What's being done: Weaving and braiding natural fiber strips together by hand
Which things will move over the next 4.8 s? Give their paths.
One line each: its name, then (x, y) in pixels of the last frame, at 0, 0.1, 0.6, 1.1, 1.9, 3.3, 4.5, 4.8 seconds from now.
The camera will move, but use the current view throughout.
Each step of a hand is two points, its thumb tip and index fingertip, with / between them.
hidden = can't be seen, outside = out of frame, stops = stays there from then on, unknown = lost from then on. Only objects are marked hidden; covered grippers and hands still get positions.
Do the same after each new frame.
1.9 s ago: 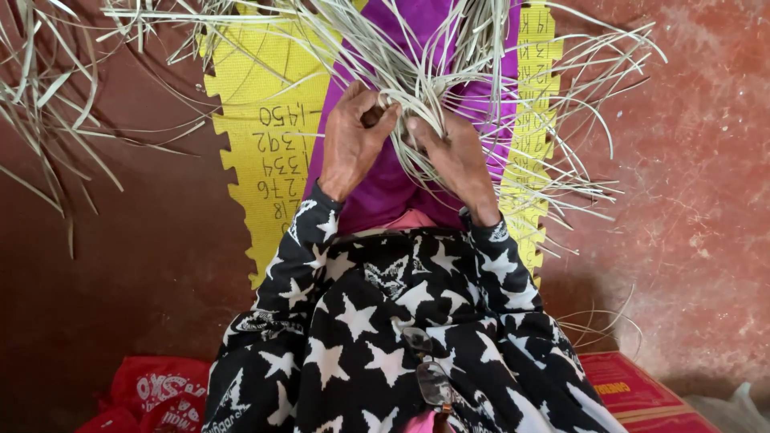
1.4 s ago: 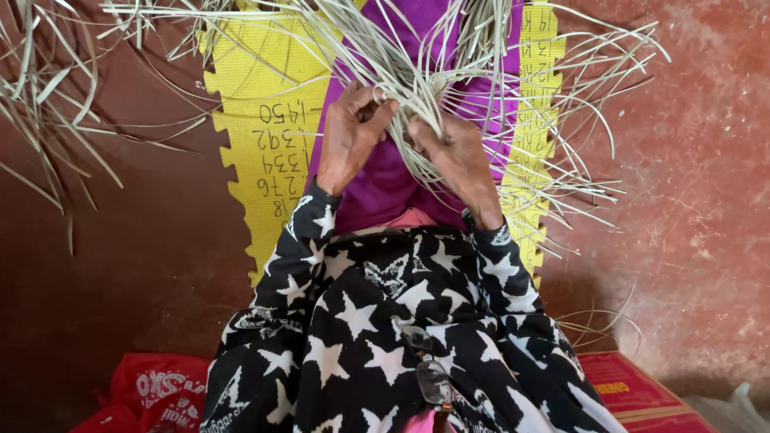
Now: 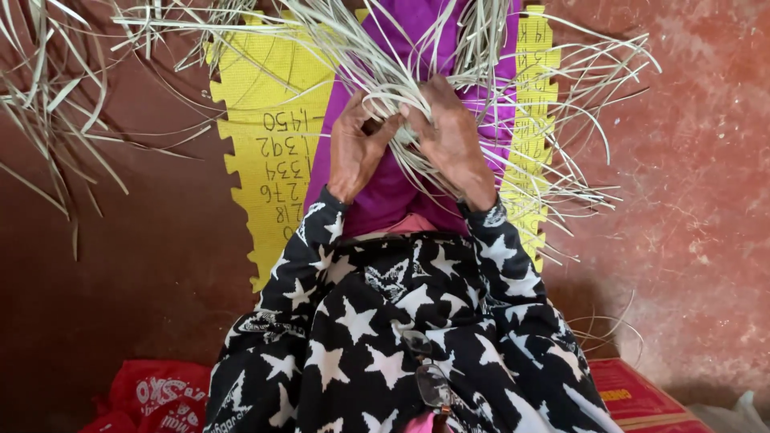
left hand: (404, 117)/(404, 94) (403, 115)/(401, 93) (403, 120)/(410, 102) (392, 119)/(391, 121) (398, 113)/(391, 117) (399, 122)/(389, 107) (393, 114)/(390, 117) (403, 112)/(394, 115)
right hand: (403, 107)/(411, 96) (399, 111)/(405, 98) (409, 102)/(408, 96) (405, 130)/(412, 115) (419, 141)/(421, 161) (403, 116)/(398, 98) (425, 126)/(421, 112) (429, 135)/(426, 118)

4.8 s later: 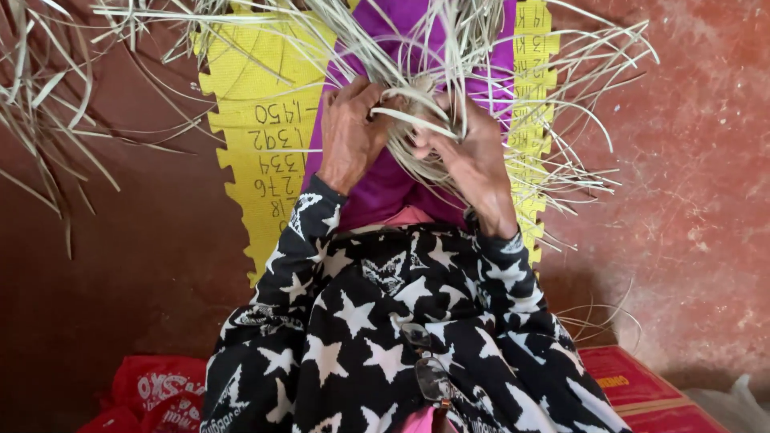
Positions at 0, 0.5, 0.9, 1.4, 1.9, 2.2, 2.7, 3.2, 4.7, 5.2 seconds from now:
round woven fiber piece with long loose strands: (415, 102) (411, 107) (411, 103) (408, 104) (402, 99) (399, 98) (397, 97) (408, 102) (406, 98) (401, 98)
left hand: (398, 104)/(388, 107) (392, 113)/(383, 116) (392, 115)/(390, 114) (394, 112)/(393, 113) (389, 111)/(394, 96) (393, 113)/(393, 89) (392, 116)/(386, 109) (382, 106)/(388, 98) (395, 108)/(397, 92) (379, 107)/(380, 86)
right hand: (423, 127)/(420, 110) (401, 133)/(402, 150) (398, 123)/(397, 132) (399, 124)/(395, 115) (405, 102)/(399, 92) (393, 107)/(394, 95) (396, 97)/(401, 83) (401, 115)/(405, 89) (403, 101)/(400, 93) (399, 96)/(392, 88)

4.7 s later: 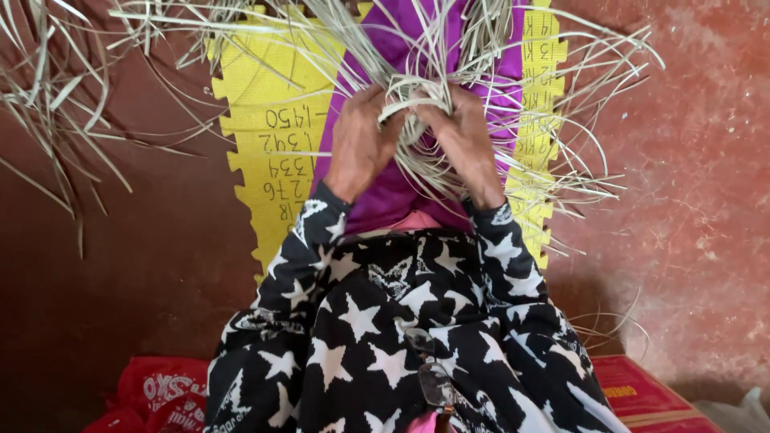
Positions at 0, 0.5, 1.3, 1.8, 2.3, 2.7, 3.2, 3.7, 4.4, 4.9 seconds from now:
left hand: (404, 112)/(406, 96) (388, 111)/(389, 91) (401, 102)/(392, 90) (391, 100)/(391, 94) (417, 110)/(406, 101) (391, 100)/(394, 91) (328, 9)/(332, 12) (369, 127)/(368, 120) (368, 113)/(339, 84) (402, 163)/(378, 173)
right hand: (413, 105)/(410, 98) (408, 100)/(401, 92) (410, 100)/(399, 96) (437, 152)/(446, 122) (386, 168)/(416, 126) (418, 156)/(410, 126) (418, 165)/(412, 127) (403, 172)/(413, 118) (401, 170)/(412, 121) (414, 176)/(428, 119)

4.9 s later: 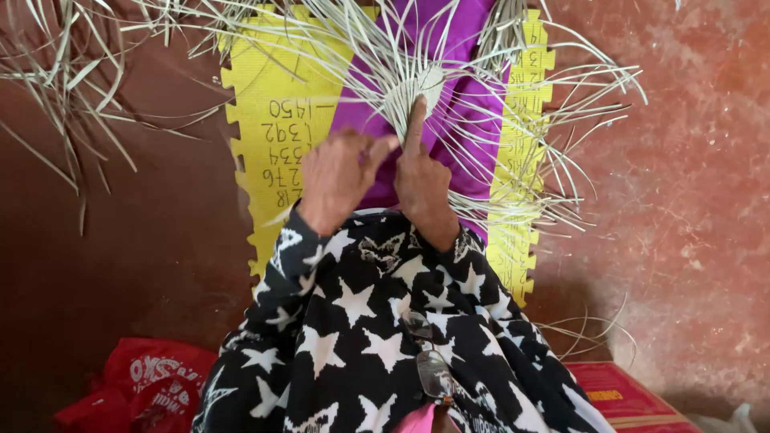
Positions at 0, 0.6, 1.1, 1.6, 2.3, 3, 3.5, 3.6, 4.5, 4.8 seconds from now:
round woven fiber piece with long loose strands: (421, 88) (421, 91) (419, 103) (421, 104) (419, 103) (403, 108) (407, 107) (402, 114) (427, 111) (427, 109)
left hand: (394, 141)/(372, 153) (407, 98)/(385, 110) (429, 38)/(391, 8) outside (415, 101)/(402, 94) (407, 110)/(397, 101) (398, 112)/(393, 120) (395, 111)/(393, 120) (407, 102)/(403, 107) (409, 107)/(398, 84)
right hand: (406, 161)/(421, 106) (408, 159)/(419, 108) (411, 157)/(409, 124) (406, 158)/(407, 113) (423, 127)/(444, 93) (351, 31)/(380, 46) outside outside (497, 139)/(502, 149) (497, 49)/(508, 19)

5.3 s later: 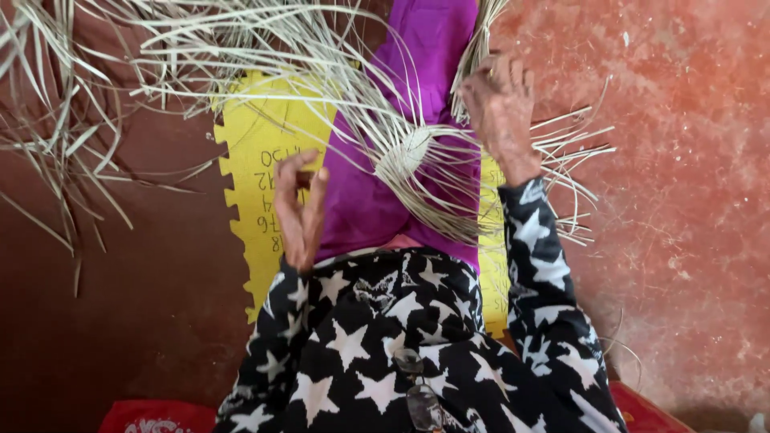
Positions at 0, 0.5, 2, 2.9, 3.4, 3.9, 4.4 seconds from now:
round woven fiber piece with long loose strands: (407, 153) (407, 153) (396, 157) (385, 153) (382, 152) (382, 155) (386, 156)
single pale fiber strip: (467, 87) (409, 197) (385, 152) hidden hidden hidden hidden
left hand: (325, 175)/(317, 155) (383, 157)/(433, 170) (385, 162)/(378, 153) (361, 153)/(364, 158) (359, 160)/(362, 165) (366, 167)/(367, 167) (370, 163)/(375, 162)
right hand: (458, 90)/(471, 88) (394, 244)/(376, 237) (402, 146)/(397, 147) (387, 158)/(364, 154) (374, 172)/(360, 158) (368, 155)/(368, 153) (377, 155)/(367, 153)

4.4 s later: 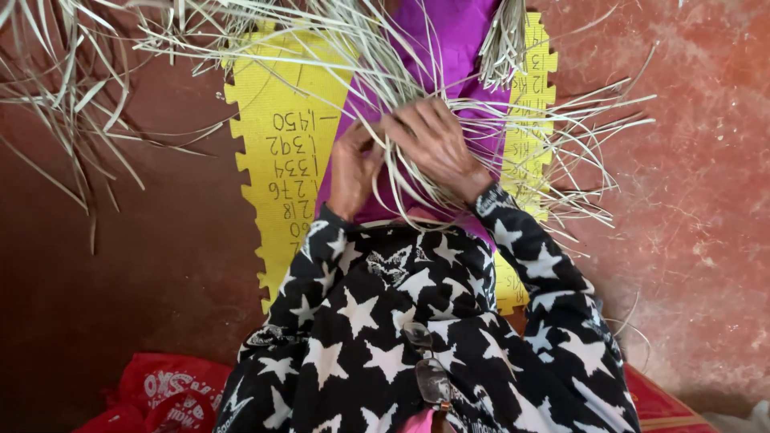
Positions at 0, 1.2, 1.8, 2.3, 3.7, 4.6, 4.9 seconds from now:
left hand: (389, 134)/(394, 133) (391, 128)/(394, 130) (398, 127)/(400, 122) (389, 118)/(390, 125) (399, 123)/(397, 123) (400, 133)/(401, 130) (396, 131)/(393, 129)
right hand: (397, 126)/(386, 123) (399, 120)/(397, 107) (421, 110)/(414, 94) (415, 113)/(410, 113) (421, 136)/(407, 125) (403, 124)/(401, 118) (412, 115)/(404, 104)

